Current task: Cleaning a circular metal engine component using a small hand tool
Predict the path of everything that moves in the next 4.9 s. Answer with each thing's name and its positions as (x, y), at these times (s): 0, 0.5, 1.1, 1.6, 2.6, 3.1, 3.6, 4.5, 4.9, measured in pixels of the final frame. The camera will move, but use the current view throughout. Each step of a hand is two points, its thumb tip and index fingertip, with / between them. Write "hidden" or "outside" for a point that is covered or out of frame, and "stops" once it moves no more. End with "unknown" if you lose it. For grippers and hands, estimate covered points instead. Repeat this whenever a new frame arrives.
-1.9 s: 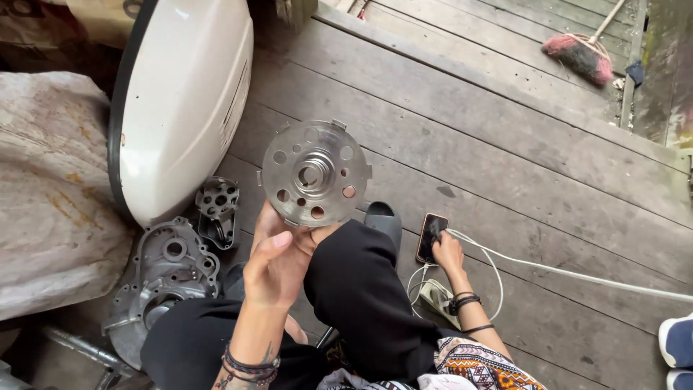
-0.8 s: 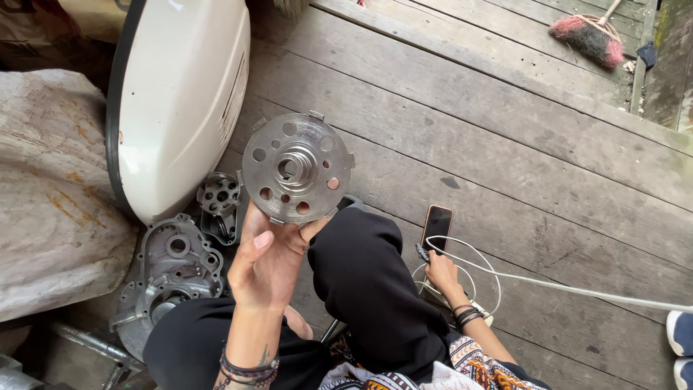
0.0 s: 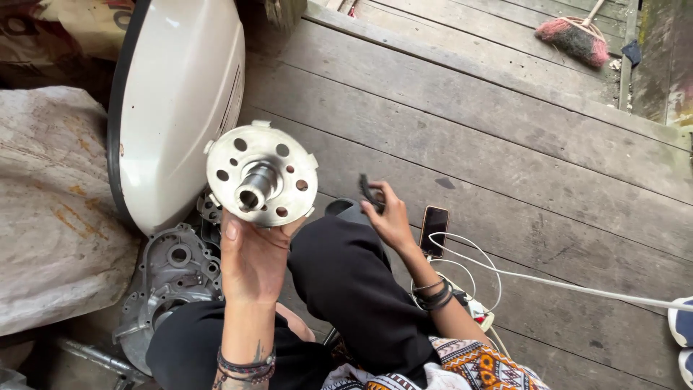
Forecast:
circular perforated metal engine plate with hub: (261, 175) (147, 196) (165, 204) (123, 214) (194, 207) (200, 209) (209, 209) (200, 210) (212, 207)
dark long-handled wire brush: (376, 202) (192, 151) (221, 163) (184, 180) (267, 151) (278, 155) (285, 156) (275, 175) (283, 157)
left hand: (232, 226)/(239, 171) (134, 237)/(134, 174) (166, 238)/(150, 208) (154, 226)/(112, 189) (236, 224)/(203, 191) (241, 225)/(209, 198) (249, 224)/(213, 195) (244, 225)/(213, 197) (251, 227)/(225, 210)
right hand: (365, 205)/(367, 187) (174, 152)/(169, 116) (186, 166)/(175, 131) (149, 191)/(129, 180) (239, 170)/(244, 157) (241, 175)/(249, 166) (245, 177)/(256, 169) (243, 186)/(249, 178) (246, 176)/(252, 168)

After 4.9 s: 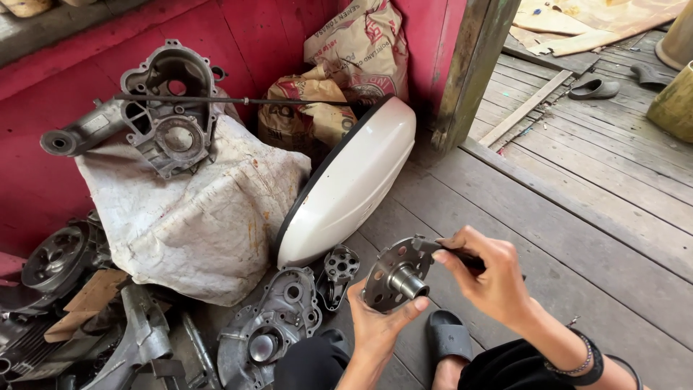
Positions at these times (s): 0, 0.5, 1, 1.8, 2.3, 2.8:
left hand: (424, 302)/(408, 280) (417, 288)/(401, 257) (421, 290)/(408, 258) (423, 291)/(411, 252) (424, 293)/(411, 266) (419, 295)/(409, 259)
right hand: (431, 262)/(440, 258) (430, 266)/(441, 263) (429, 257)/(437, 255) (439, 252)/(446, 244) (440, 254)/(445, 248) (431, 263)/(435, 259)

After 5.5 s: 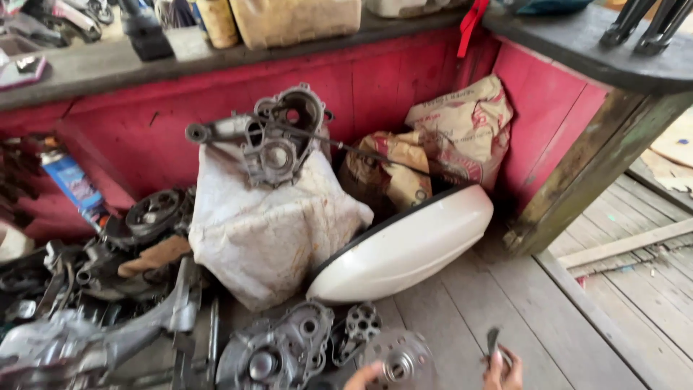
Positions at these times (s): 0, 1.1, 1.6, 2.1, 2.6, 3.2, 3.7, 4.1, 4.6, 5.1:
circular perforated metal engine plate with hub: (396, 364) (410, 354) (399, 373) outside outside outside outside outside outside outside
dark long-handled wire brush: (494, 355) outside (501, 382) outside outside outside outside outside outside outside
left hand: (376, 346)/(394, 330) (366, 311)/(422, 304) (361, 326)/(416, 336) (363, 367)/(428, 337) (378, 379)/(432, 344) (371, 370)/(436, 357) (382, 364)/(448, 363) (401, 373)/(440, 369) (402, 384)/(450, 370) (396, 378)/(450, 372)
right hand: (499, 354)/(502, 348) (534, 354)/(527, 322) (480, 383)/(471, 368) outside/(466, 384) outside/(467, 384) outside outside/(484, 385) outside outside outside

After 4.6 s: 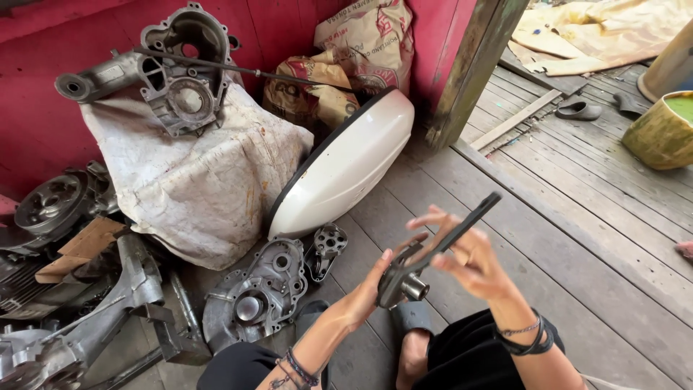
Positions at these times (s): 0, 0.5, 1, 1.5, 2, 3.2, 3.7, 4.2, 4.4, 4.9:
circular perforated metal engine plate with hub: (401, 276) (401, 277) (398, 273) (397, 270) (374, 246) (372, 248) (390, 244) (379, 238) (380, 240) (384, 244)
dark long-handled wire brush: (444, 243) (452, 240) (455, 230) (455, 221) (455, 229) (432, 232) (453, 229) (459, 230) (452, 242) (448, 248)
left hand: (389, 252)/(421, 236) (383, 250)/(422, 236) (377, 251)/(419, 231) (377, 255)/(412, 232) (336, 238)/(368, 203) (336, 231)/(358, 198) (349, 243)/(380, 224) (387, 261)/(380, 233) (389, 252)/(383, 232) (391, 255)/(381, 218)
right hand: (431, 261)/(417, 257) (438, 256)/(428, 252) (443, 242)/(447, 233) (452, 220)/(450, 223) (454, 228)/(450, 221) (434, 235)/(430, 229) (460, 227)/(454, 220) (453, 234)/(453, 234) (438, 247)/(436, 247) (433, 255)/(431, 254)

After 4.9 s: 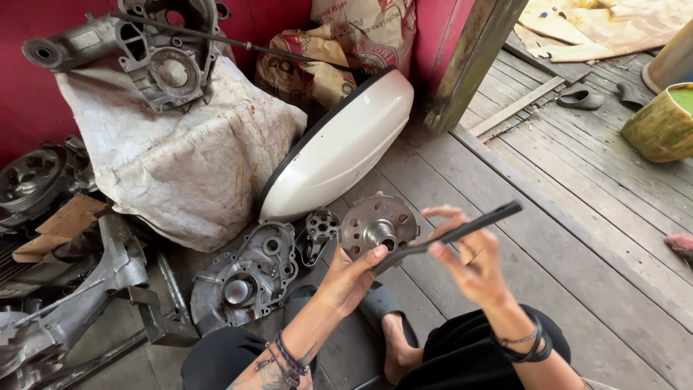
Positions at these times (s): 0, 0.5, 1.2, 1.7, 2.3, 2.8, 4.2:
circular perforated metal engine plate with hub: (380, 231) (378, 228) (388, 242) (397, 255) (393, 257) (397, 261) (385, 243)
dark long-handled wire brush: (446, 237) (438, 246) (519, 216) (483, 234) (486, 243) (487, 244) (512, 233)
left hand: (387, 244)/(377, 203) (385, 243)/(377, 214) (390, 268)/(393, 209) (419, 278)/(400, 228) (398, 283)/(414, 248) (416, 282)/(397, 229) (396, 279)/(390, 231)
right hand: (430, 244)/(428, 243) (420, 253)/(423, 251) (501, 224)/(508, 217) (467, 249)/(463, 243) (466, 261)/(463, 254) (466, 262)/(464, 253) (483, 240)/(489, 235)

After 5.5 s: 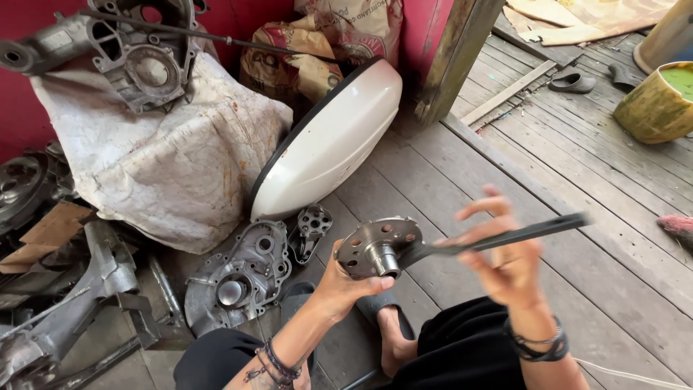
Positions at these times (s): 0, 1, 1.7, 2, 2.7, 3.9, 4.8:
dark long-handled wire brush: (493, 241) (501, 232) (504, 232) (455, 255) (531, 215) (481, 253) (466, 251)
left hand: (387, 284)/(385, 245) (387, 282)/(386, 248) (385, 279)/(384, 240) (380, 274)/(373, 228) (386, 279)/(382, 244) (381, 267)/(381, 228) (395, 269)/(375, 249)
right hand: (455, 254)/(461, 245) (467, 245)/(513, 268) (452, 254)/(454, 242) (424, 271)/(427, 264) (517, 224)/(523, 214) (455, 242)/(452, 237) (493, 255)/(465, 231)

